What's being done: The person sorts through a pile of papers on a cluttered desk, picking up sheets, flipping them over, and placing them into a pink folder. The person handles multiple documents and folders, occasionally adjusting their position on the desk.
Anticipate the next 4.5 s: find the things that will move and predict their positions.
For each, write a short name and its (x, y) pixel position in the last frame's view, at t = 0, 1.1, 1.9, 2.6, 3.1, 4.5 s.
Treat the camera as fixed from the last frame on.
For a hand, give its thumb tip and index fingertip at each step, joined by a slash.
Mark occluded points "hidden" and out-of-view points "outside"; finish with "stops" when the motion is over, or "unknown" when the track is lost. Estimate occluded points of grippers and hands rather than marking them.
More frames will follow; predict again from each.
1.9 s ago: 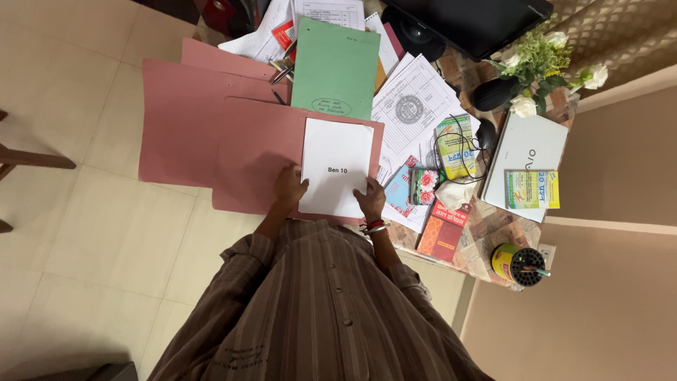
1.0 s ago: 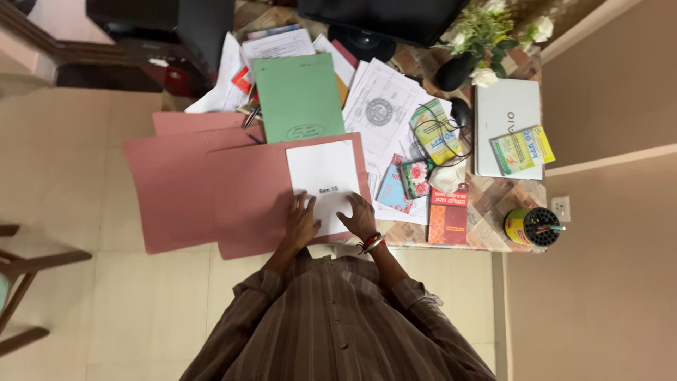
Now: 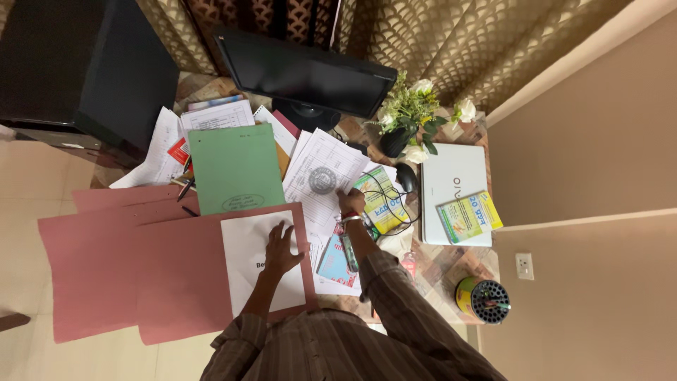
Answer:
printed form sheet with round seal: (323, 180) (355, 212) (280, 258) (271, 263) (270, 263) (264, 265)
left hand: (304, 254)/(292, 224) (295, 241)/(286, 220) (241, 260)/(245, 262) (239, 287)/(236, 266) (247, 286)/(237, 267) (265, 259)/(246, 243)
right hand: (335, 187)/(344, 193) (382, 217)/(380, 221) (321, 267)/(331, 247) (300, 273)/(300, 258) (290, 271)/(290, 254) (308, 245)/(319, 224)

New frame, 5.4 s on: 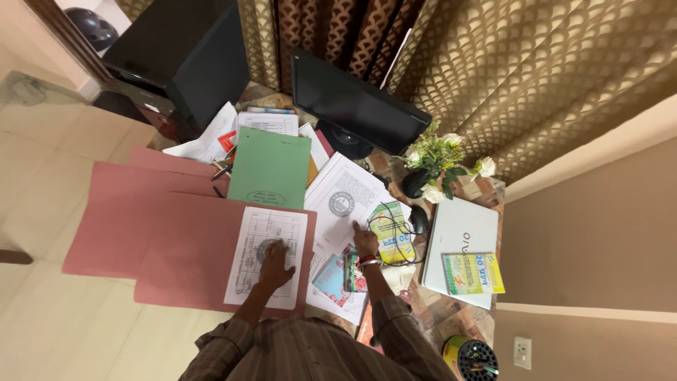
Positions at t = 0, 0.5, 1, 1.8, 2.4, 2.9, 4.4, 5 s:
printed text sheet with round seal: (342, 203) (346, 205) (350, 224) (248, 210) (269, 228) (267, 230) stops
printed table sheet with round seal: hidden hidden (288, 190) (288, 190) (288, 190) (288, 190) (316, 173) (331, 172)
left hand: (296, 266)/(290, 243) (297, 266)/(290, 243) (290, 270)/(285, 246) (237, 227)/(242, 227) (254, 235)/(247, 241) (250, 237)/(245, 236) (250, 254)/(240, 231) (257, 258)/(251, 235)
right hand: (350, 219)/(354, 236) (348, 222)/(358, 226) (363, 239)/(369, 235) (292, 235)/(293, 246) (301, 235)/(304, 233) (299, 236)/(308, 233) (341, 212)/(363, 211) (373, 207)/(376, 201)

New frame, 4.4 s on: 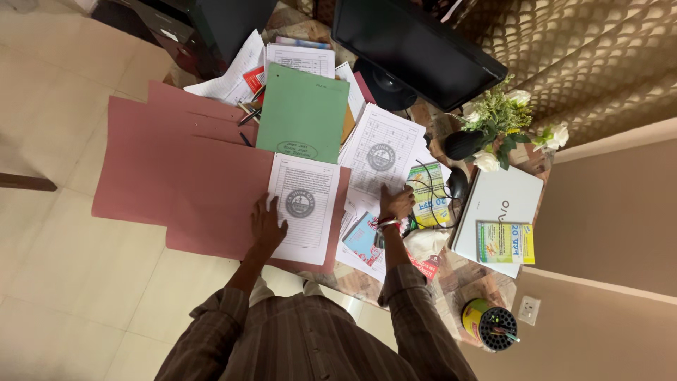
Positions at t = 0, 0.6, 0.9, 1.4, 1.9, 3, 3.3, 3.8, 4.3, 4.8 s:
printed table sheet with round seal: (381, 158) (410, 166) (396, 159) (299, 199) (287, 226) (284, 216) (283, 213) stops
left hand: (285, 223)/(275, 198) (291, 226)/(285, 201) (305, 203)/(299, 184) (289, 193)/(289, 199) (273, 225)/(272, 214) (269, 232)/(263, 215) (271, 245)/(260, 215) (271, 253)/(256, 216) (271, 251)/(259, 215) (276, 232)/(259, 203)
right hand: (383, 185)/(408, 186) (425, 188)/(429, 180) (417, 195)/(408, 201) (348, 217)/(349, 208) (332, 233)/(336, 227) (319, 233)/(326, 228) (319, 204)/(330, 192) (300, 184)/(306, 157) (302, 194)/(309, 165) (317, 222)/(339, 208)

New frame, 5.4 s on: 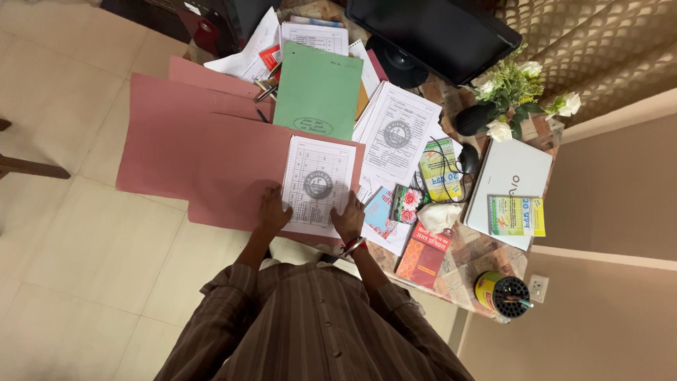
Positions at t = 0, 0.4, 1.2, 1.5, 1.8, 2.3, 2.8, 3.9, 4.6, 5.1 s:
printed question sheet with heading and round seal: (397, 134) (397, 134) (392, 139) (401, 136) (410, 137) (340, 173) (326, 185) stops
left hand: (291, 206)/(281, 184) (289, 210)/(280, 190) (317, 203)/(328, 178) (320, 207)/(327, 180) (327, 199)/(325, 173) (310, 187)/(308, 185) (293, 196)/(292, 192) (316, 131)/(302, 112) (322, 112)/(312, 89) (329, 130)/(332, 93)
right hand: (334, 209)/(353, 191) (333, 210)/(350, 191) (394, 171)/(414, 171) (410, 167)/(412, 172) (415, 173)/(411, 177) (356, 205)/(355, 203) (350, 208)/(356, 207) (343, 138)/(356, 119) (358, 128)/(371, 111) (369, 141)/(389, 126)

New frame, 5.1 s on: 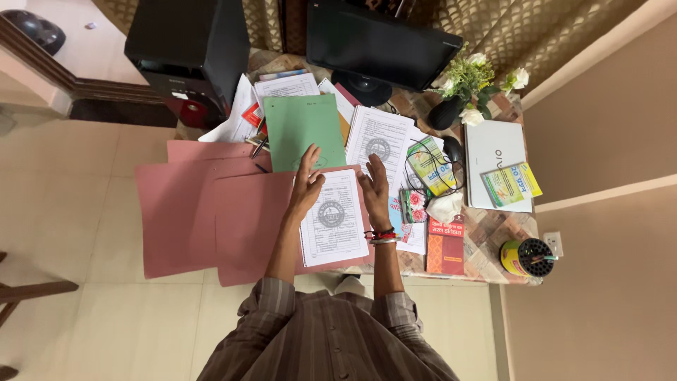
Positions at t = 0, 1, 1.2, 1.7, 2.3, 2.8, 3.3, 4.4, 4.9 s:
printed text sheet with round seal and punched edge: (378, 150) (375, 150) (375, 150) (392, 133) (412, 99) (393, 132) (332, 163) (326, 227) (325, 230)
left hand: (321, 177)/(314, 144) (374, 140)/(364, 116) (372, 140)/(364, 116) (367, 121)/(350, 98) (372, 119)/(358, 80) (361, 126)/(362, 122) (302, 159)/(303, 152) (304, 251)/(299, 248) (301, 252)/(295, 249)
right hand: (361, 176)/(373, 156) (396, 124)/(417, 113) (396, 124)/(408, 120) (414, 114)/(420, 116) (435, 97)/(422, 102) (438, 95)/(426, 106) (363, 167)/(360, 165) (352, 227)/(352, 225) (354, 232)/(357, 228)

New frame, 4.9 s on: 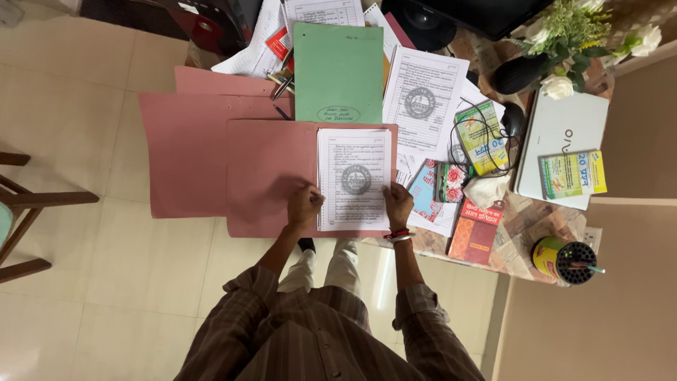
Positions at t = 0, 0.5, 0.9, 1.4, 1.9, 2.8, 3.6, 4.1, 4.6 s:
printed text sheet with round seal and punched edge: (355, 180) (358, 180) (361, 182) (351, 176) (351, 176) (351, 176) (352, 173) (329, 174) (331, 180)
printed question sheet with round seal: (420, 103) (420, 103) (420, 103) (420, 103) (415, 102) (454, 135) (397, 182) (366, 182) (355, 185)
left hand: (325, 198)/(319, 194) (325, 196)/(320, 187) (329, 193)/(320, 179) (378, 133)/(371, 104) (378, 133)/(372, 103) (353, 137)/(354, 127) (364, 190)/(352, 171) (335, 188)/(314, 169) (333, 188)/(314, 166)
right hand: (385, 187)/(389, 183) (384, 189)/(391, 180) (392, 188)/(400, 179) (427, 127)/(443, 116) (432, 112)/(445, 108) (445, 121)/(446, 114) (420, 179)/(427, 173) (390, 176)/(396, 171) (377, 178)/(393, 170)

